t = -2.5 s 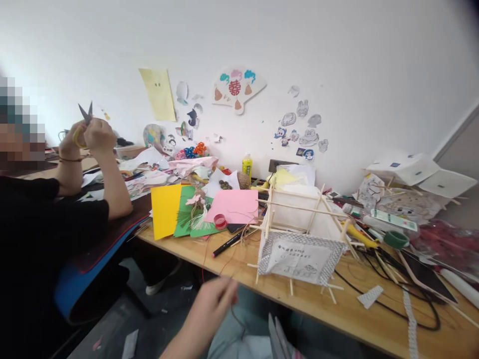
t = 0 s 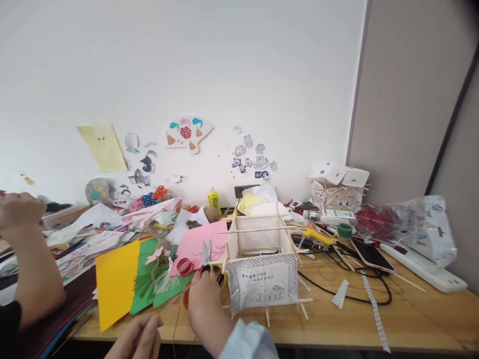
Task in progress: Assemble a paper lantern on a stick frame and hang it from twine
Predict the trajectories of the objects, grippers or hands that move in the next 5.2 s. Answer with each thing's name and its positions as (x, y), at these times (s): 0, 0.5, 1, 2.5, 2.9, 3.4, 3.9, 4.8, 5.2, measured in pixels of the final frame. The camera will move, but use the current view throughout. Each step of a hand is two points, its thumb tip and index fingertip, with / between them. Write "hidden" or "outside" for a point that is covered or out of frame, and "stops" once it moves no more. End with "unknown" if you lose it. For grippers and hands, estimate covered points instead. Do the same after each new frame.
length of twine: hidden (217, 237) (223, 238) (256, 248) (279, 239) (258, 230) (260, 230) (284, 226) (289, 227)
scissors with red and yellow handles: (205, 269) (210, 257) stops
right hand: (188, 277)/(192, 273) (304, 226)/(301, 228) (289, 222)/(294, 232) (259, 252)/(247, 264) (281, 217)/(281, 231) (258, 227)/(264, 227) (259, 232)/(264, 238) (319, 229)/(309, 226) (341, 237)/(331, 235)

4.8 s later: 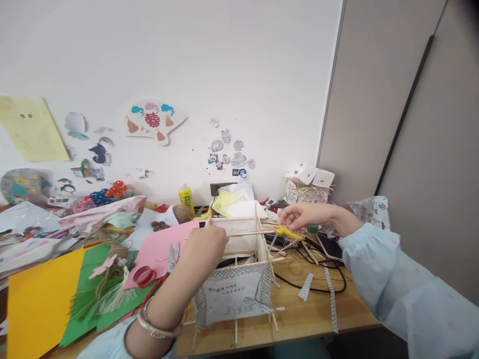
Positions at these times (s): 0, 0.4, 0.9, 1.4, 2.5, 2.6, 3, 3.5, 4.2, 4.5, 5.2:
length of twine: (256, 227) (262, 228) (259, 222) (254, 215) (241, 209) (239, 209) (234, 207) (234, 223) stops
left hand: (225, 237)/(218, 250) (224, 236)/(218, 250) (229, 230)/(223, 242) (239, 231)/(236, 244) (224, 232)/(225, 244) (229, 226)/(231, 237) (240, 222)/(239, 236) (236, 222)/(235, 236) (234, 227)/(234, 234) (239, 226)/(238, 233) (240, 225)/(238, 231)
right hand: (290, 230)/(281, 226) (308, 236)/(299, 234) (279, 203)/(277, 209) (229, 188)/(230, 191) (247, 185)/(240, 188) (242, 183)/(235, 188) (236, 181)/(226, 185) (236, 218)/(233, 222) (229, 224)/(232, 225) (230, 222)/(233, 224) (229, 219)/(229, 221)

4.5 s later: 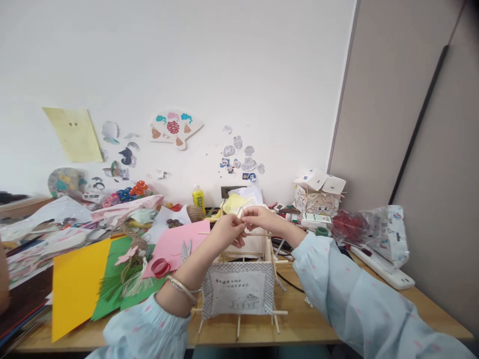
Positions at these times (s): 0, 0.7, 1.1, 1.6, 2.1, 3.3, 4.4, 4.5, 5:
left hand: (249, 225)/(248, 232) (250, 225)/(248, 230) (250, 226)/(247, 232) (245, 228)/(240, 232) (245, 226)/(239, 230) (243, 230)/(239, 223) (245, 229)/(239, 228) (244, 229)/(238, 229) (236, 226)/(231, 227)
right hand: (240, 221)/(243, 223) (240, 218)/(240, 220) (242, 220)/(245, 222) (241, 234)/(240, 231) (240, 232)/(237, 234) (244, 233)/(247, 231) (240, 226)/(240, 228) (240, 224)/(240, 227) (229, 222)/(241, 229)

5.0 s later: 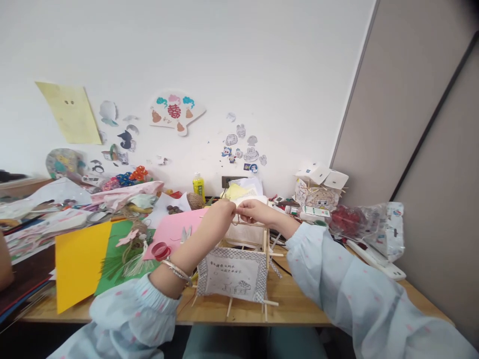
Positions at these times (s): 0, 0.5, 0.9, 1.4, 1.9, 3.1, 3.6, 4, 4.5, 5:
left hand: (236, 214)/(231, 216) (234, 211)/(232, 215) (236, 212)/(231, 213) (237, 219)/(234, 215) (236, 220)/(233, 220) (226, 223)/(230, 229) (240, 223)/(232, 225) (231, 225)/(235, 229) (231, 225)/(232, 232) (239, 229)/(233, 226)
right hand: (229, 209)/(241, 217) (228, 214)/(238, 218) (234, 216)/(238, 219) (233, 215)/(244, 218) (232, 214)/(245, 218) (248, 214)/(252, 215) (242, 217)/(245, 218) (244, 210)/(248, 210) (242, 214)/(244, 211) (242, 217)/(230, 215)

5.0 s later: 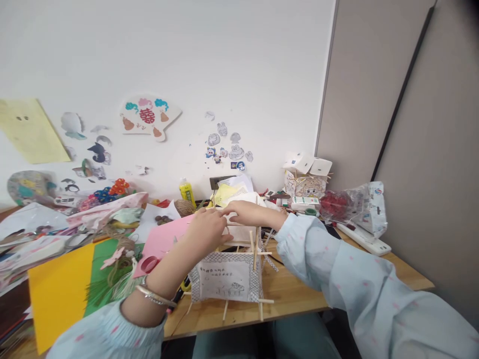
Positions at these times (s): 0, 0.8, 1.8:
stick-frame paper lantern: (228, 259) (229, 255) (239, 277)
length of twine: (227, 217) (239, 186) (235, 171)
left hand: (228, 232)/(222, 229) (224, 216)/(218, 226) (246, 176)/(250, 186)
right hand: (231, 219)/(218, 219) (253, 166)/(253, 172) (220, 114)/(210, 114)

